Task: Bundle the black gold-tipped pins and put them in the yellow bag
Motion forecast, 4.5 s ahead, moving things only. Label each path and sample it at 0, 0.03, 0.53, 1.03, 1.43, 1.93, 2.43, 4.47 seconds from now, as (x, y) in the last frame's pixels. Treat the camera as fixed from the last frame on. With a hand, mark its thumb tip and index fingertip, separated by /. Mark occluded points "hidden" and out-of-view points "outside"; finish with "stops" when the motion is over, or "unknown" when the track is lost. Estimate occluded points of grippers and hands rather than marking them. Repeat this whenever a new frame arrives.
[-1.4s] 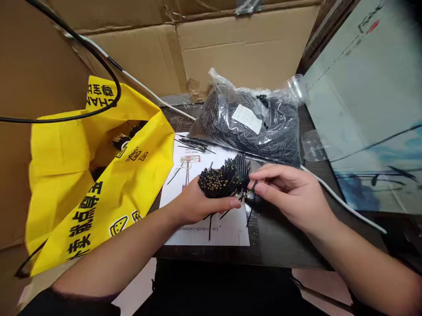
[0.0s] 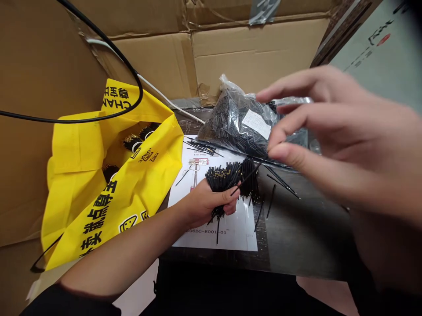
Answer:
bundle of black gold-tipped pins: (223, 182) (223, 182) (224, 186) (220, 185) (213, 176) (210, 178) (208, 180) (190, 174)
left hand: (243, 189)/(240, 189) (244, 191)/(240, 190) (248, 197)/(237, 194) (246, 195)/(231, 201) (235, 180)/(225, 195) unknown
right hand: (268, 148)/(266, 155) (266, 146)/(264, 153) (238, 162)/(239, 173) (227, 166)/(231, 173) (230, 173)/(224, 149) (206, 226)/(212, 211) (218, 219)/(220, 185) (223, 193)/(198, 144)

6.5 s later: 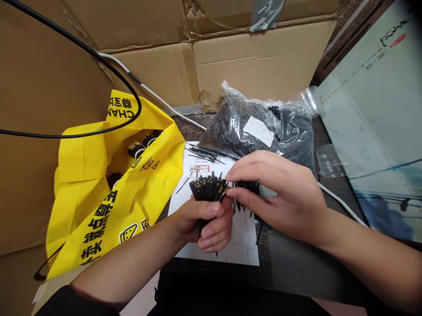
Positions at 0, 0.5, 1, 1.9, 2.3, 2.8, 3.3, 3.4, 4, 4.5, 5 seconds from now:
bundle of black gold-tipped pins: (208, 191) (208, 189) (210, 191) (209, 194) (213, 194) (217, 196) (222, 197) (222, 197) (222, 194) (222, 194) (218, 194)
left hand: (218, 206)/(210, 220) (227, 200)/(214, 223) (240, 209)/(232, 214) (228, 216)/(224, 210) (227, 200)/(230, 213) (230, 195)/(236, 212) (241, 202)/(234, 228) (243, 202)/(235, 227) (241, 196)/(236, 217) (236, 198)/(240, 206) (233, 203)/(237, 213)
right hand: (230, 191)/(227, 184) (230, 193)/(233, 193) (227, 193)/(232, 198) (256, 172)/(248, 170) (244, 186)/(228, 184) (239, 190)/(237, 190) (236, 195)/(240, 199) (235, 195)/(240, 199) (239, 194)/(246, 196) (232, 178)/(236, 183) (238, 188)/(241, 190)

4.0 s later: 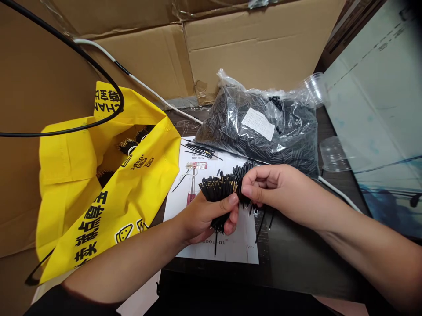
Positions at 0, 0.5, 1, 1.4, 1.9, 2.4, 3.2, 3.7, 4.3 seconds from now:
left hand: (239, 195)/(234, 218) (233, 198)/(238, 205) (230, 203)/(235, 215) (224, 195)/(235, 204) (227, 198)/(234, 208) (237, 202)/(238, 212) (227, 192)/(236, 190) (232, 196)/(241, 196) (233, 192)/(236, 190)
right hand: (237, 193)/(244, 195) (229, 176)/(233, 182) (235, 187)/(239, 189) (236, 183)/(241, 192) (243, 183)/(244, 189) (230, 191)/(238, 192) (248, 176)/(257, 179) (237, 185)/(243, 185) (254, 180)/(258, 181)

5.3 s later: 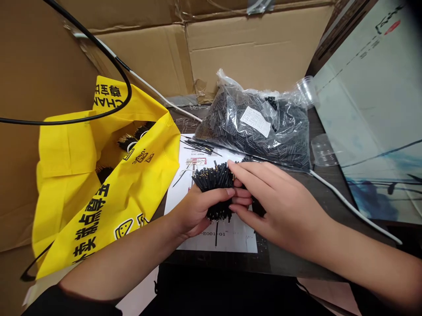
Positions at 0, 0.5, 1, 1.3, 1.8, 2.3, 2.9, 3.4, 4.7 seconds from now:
left hand: (238, 190)/(242, 186) (237, 187)/(244, 184) (236, 186)/(244, 186) (236, 186)/(243, 179) (237, 186)/(242, 182) (240, 184)/(238, 194) (237, 189)/(232, 196) (238, 191)/(234, 195) (237, 187)/(226, 202)
right hand: (238, 198)/(229, 165) (239, 190)/(232, 175) (239, 187)/(233, 179) (240, 187)/(240, 188) (245, 186)/(252, 188) (249, 180)/(260, 181) (247, 175)/(253, 184) (247, 184)/(248, 189) (245, 179)/(241, 171)

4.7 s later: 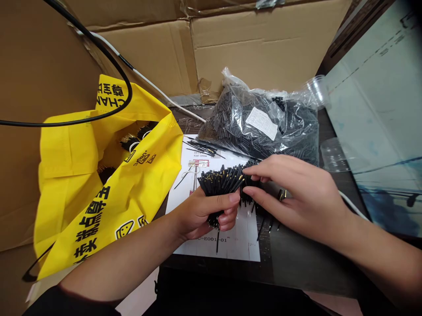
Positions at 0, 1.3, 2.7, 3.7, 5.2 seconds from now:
left hand: (241, 195)/(229, 209) (241, 190)/(235, 214) (244, 197)/(260, 200) (244, 197)/(236, 211) (244, 196)/(234, 216)
right hand: (251, 186)/(246, 178) (243, 205)/(245, 197) (247, 200)/(248, 189) (251, 196)/(251, 187) (249, 195)/(249, 183)

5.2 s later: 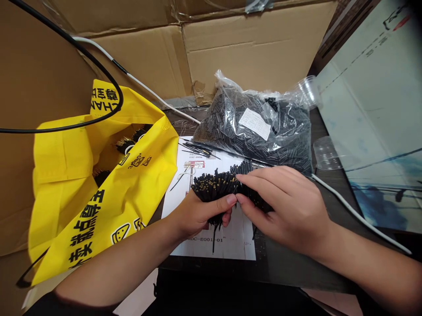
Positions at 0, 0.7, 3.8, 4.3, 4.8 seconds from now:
bundle of black gold-tipped pins: (214, 190) (220, 193) hidden hidden (196, 189)
left hand: (237, 196)/(227, 216) (248, 210)/(233, 223) unknown
right hand: (242, 195)/(241, 183) (243, 194)/(246, 188) (154, 235)/(173, 202) (159, 219)/(173, 201) (174, 170)/(154, 146)

